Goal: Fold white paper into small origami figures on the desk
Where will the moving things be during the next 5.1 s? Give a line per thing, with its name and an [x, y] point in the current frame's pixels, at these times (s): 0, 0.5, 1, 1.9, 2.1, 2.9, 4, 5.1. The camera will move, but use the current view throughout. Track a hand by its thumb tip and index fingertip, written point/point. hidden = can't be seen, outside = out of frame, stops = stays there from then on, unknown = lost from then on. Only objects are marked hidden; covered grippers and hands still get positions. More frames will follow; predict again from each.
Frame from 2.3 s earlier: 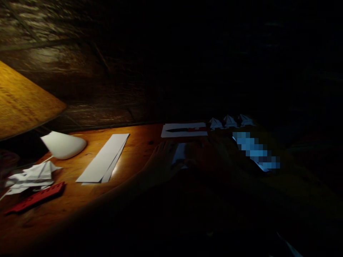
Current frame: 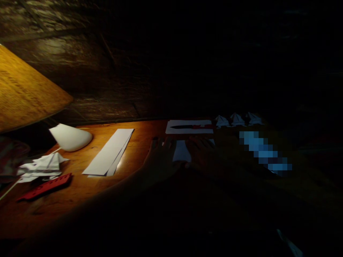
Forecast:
left hand: [182, 160]/[176, 143] [184, 164]/[185, 143] [183, 164]/[186, 142] [182, 161]/[187, 143] [183, 161]/[186, 144] [184, 163]/[185, 143] [183, 158]/[182, 142] [176, 152]/[162, 148]
right hand: [184, 164]/[187, 143] [183, 165]/[188, 142] [180, 164]/[187, 144] [178, 161]/[186, 143] [178, 162]/[186, 144] [179, 162]/[191, 143] [184, 157]/[191, 142] [202, 150]/[214, 145]

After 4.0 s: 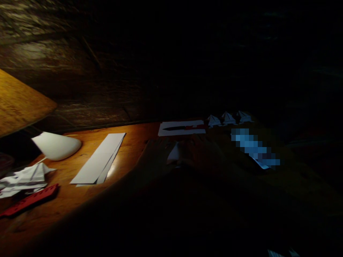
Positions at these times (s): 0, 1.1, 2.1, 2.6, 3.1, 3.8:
creased white paper sheet: [175, 153] [181, 155] [181, 155] [180, 158] [179, 134] [176, 167]
left hand: [177, 160]/[174, 143] [169, 155]/[154, 151] [166, 157]/[158, 145] [165, 150]/[159, 143] [149, 130]/[154, 133] [165, 143]/[168, 142]
right hand: [176, 160]/[184, 143] [194, 151]/[206, 145] [203, 147]/[206, 142] [189, 156]/[192, 141] [194, 134]/[195, 134] [181, 157]/[183, 148]

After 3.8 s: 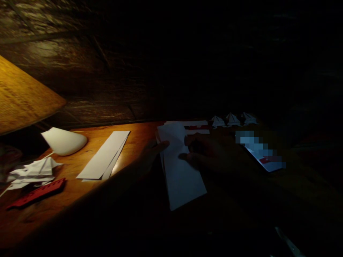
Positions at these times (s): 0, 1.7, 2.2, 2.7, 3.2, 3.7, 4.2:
creased white paper sheet: [180, 166] [189, 151] [184, 154] [183, 151] [185, 152] [186, 159] [185, 164]
left hand: [170, 142]/[172, 141] [162, 138]/[165, 139] [169, 147]/[172, 143] [177, 152]/[177, 145] [177, 148]/[176, 153] [176, 151]/[175, 139] [186, 177]/[202, 163]
right hand: [186, 156]/[187, 147] [203, 132]/[202, 133] [193, 149]/[193, 138] [192, 146]/[192, 143] [192, 146]/[196, 147] [195, 145]/[194, 143] [194, 149]/[195, 144]

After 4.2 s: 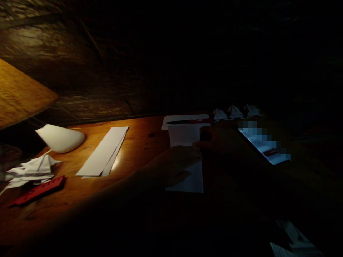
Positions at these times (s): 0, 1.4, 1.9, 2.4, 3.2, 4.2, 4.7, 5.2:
creased white paper sheet: [186, 158] [185, 165] [185, 166] [187, 167] [185, 160] stops
left hand: [188, 172]/[204, 157] [186, 164]/[188, 149] [188, 168]/[191, 155] unknown
right hand: [195, 143]/[196, 139] [198, 164]/[196, 160] [197, 167]/[197, 159] [194, 167]/[194, 153] [191, 162]/[184, 146] [191, 165]/[183, 145] stops

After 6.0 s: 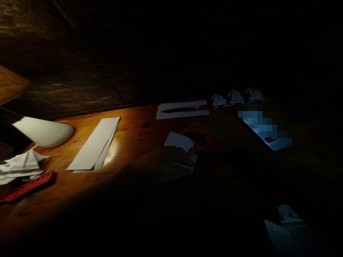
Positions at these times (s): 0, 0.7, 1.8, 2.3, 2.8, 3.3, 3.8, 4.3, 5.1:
left hand: [185, 176]/[193, 179] [182, 176]/[190, 176] [182, 181]/[189, 175] [182, 194]/[188, 173] [189, 172]/[196, 166] [189, 168]/[197, 157] [187, 167]/[196, 155] [186, 168]/[200, 146] [186, 168]/[199, 147]
right hand: [188, 156]/[180, 136] [194, 143]/[187, 134] [196, 141]/[189, 131] stops

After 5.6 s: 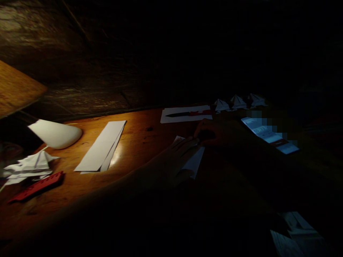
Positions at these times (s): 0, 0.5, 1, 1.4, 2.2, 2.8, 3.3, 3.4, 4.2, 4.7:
left hand: [191, 172]/[202, 147] [191, 172]/[202, 147] [193, 173]/[201, 148] [189, 162]/[192, 149] [187, 160]/[186, 143] [189, 169]/[202, 163] [187, 169]/[197, 167] [186, 170]/[195, 168] [190, 170]/[199, 168] [190, 174]/[193, 177]
right hand: [200, 144]/[195, 139] [200, 144]/[197, 142] [203, 144]/[199, 146] [205, 146]/[204, 148] [202, 148]/[210, 149] [198, 146]/[202, 145] stops

